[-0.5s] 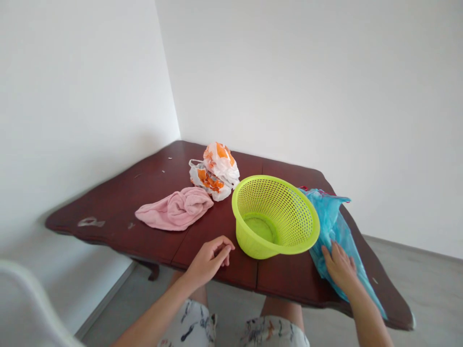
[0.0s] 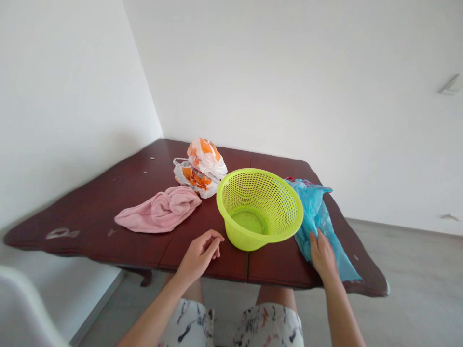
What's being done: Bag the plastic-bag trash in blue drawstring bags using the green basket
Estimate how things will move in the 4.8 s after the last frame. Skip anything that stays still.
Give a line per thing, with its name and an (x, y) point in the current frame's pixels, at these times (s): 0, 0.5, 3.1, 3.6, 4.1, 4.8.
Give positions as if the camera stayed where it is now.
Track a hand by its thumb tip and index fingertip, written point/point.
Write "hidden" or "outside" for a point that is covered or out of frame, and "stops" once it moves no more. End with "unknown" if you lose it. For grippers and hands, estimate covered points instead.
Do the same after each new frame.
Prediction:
blue bag with red drawstring: (315, 239) (301, 250) (269, 287) (275, 329) (261, 324) (258, 220)
bunched blue drawstring bag: (311, 204) (332, 235) (336, 265) stops
left hand: (221, 237)/(222, 243) (221, 238)/(223, 244) (253, 266)/(264, 249) outside outside (230, 122)/(234, 134)

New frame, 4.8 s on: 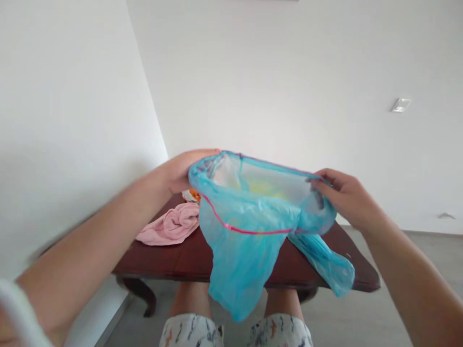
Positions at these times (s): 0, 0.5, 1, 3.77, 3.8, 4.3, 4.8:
blue bag with red drawstring: (253, 220) (287, 132) (263, 171) (270, 198) (269, 199) (261, 212) (261, 221)
left hand: (227, 152)/(230, 159) outside/(237, 22) (241, 101)/(241, 104) (237, 161)/(232, 167) (236, 166)/(231, 173) (222, 182)/(218, 193) (222, 198)/(219, 207)
right hand: (310, 179)/(313, 182) (450, 69)/(419, 96) unknown

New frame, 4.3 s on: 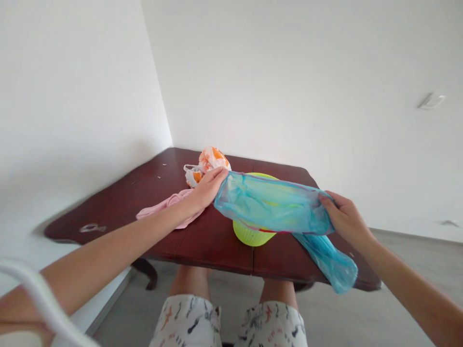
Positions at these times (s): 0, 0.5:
blue bag with red drawstring: (271, 205) (271, 215)
left hand: (232, 171)/(226, 182) (231, 188)/(227, 196)
right hand: (315, 193)/(319, 208) (306, 211)/(314, 204)

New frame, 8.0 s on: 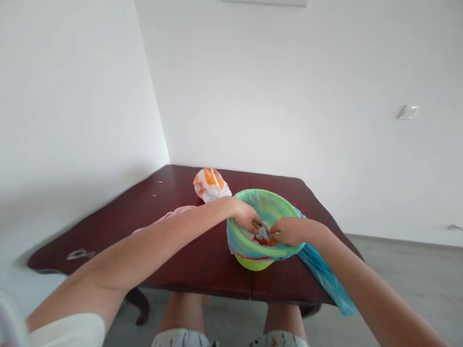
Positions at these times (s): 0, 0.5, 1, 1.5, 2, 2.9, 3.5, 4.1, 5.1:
blue bag with red drawstring: (266, 227) (266, 227) (266, 227) (266, 227) (264, 226) (259, 227) (259, 231) (257, 232) (259, 229)
right hand: (267, 236)/(273, 240) (279, 211)/(282, 213) (323, 255)/(318, 252) (327, 280)/(323, 279) (315, 266)/(311, 263) (298, 232)/(296, 234) (302, 235)/(301, 246) (300, 251)/(300, 262) (293, 240)/(303, 228)

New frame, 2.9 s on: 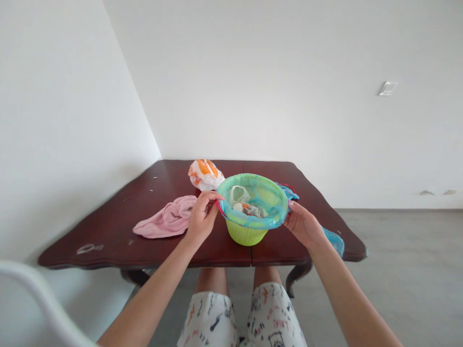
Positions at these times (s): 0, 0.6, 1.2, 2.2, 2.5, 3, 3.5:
crumpled white, orange and grey plastic bag: (246, 206) (246, 206) (246, 206) (246, 206) (246, 206) (242, 195) (240, 197)
blue bag with red drawstring: (252, 203) (253, 206) (251, 207) (253, 205) (252, 204) (252, 201) (253, 193)
left hand: (217, 201)/(222, 201) (218, 205)/(213, 200) (230, 227)/(235, 229) (212, 207)/(213, 196) (221, 201)/(220, 192) (219, 190)/(219, 186) (221, 177)/(223, 174)
right hand: (286, 204)/(285, 206) (290, 205)/(290, 216) (288, 218)/(289, 228) (284, 212)/(292, 202) (275, 204)/(281, 197) (277, 195)/(281, 193) (278, 186)/(282, 183)

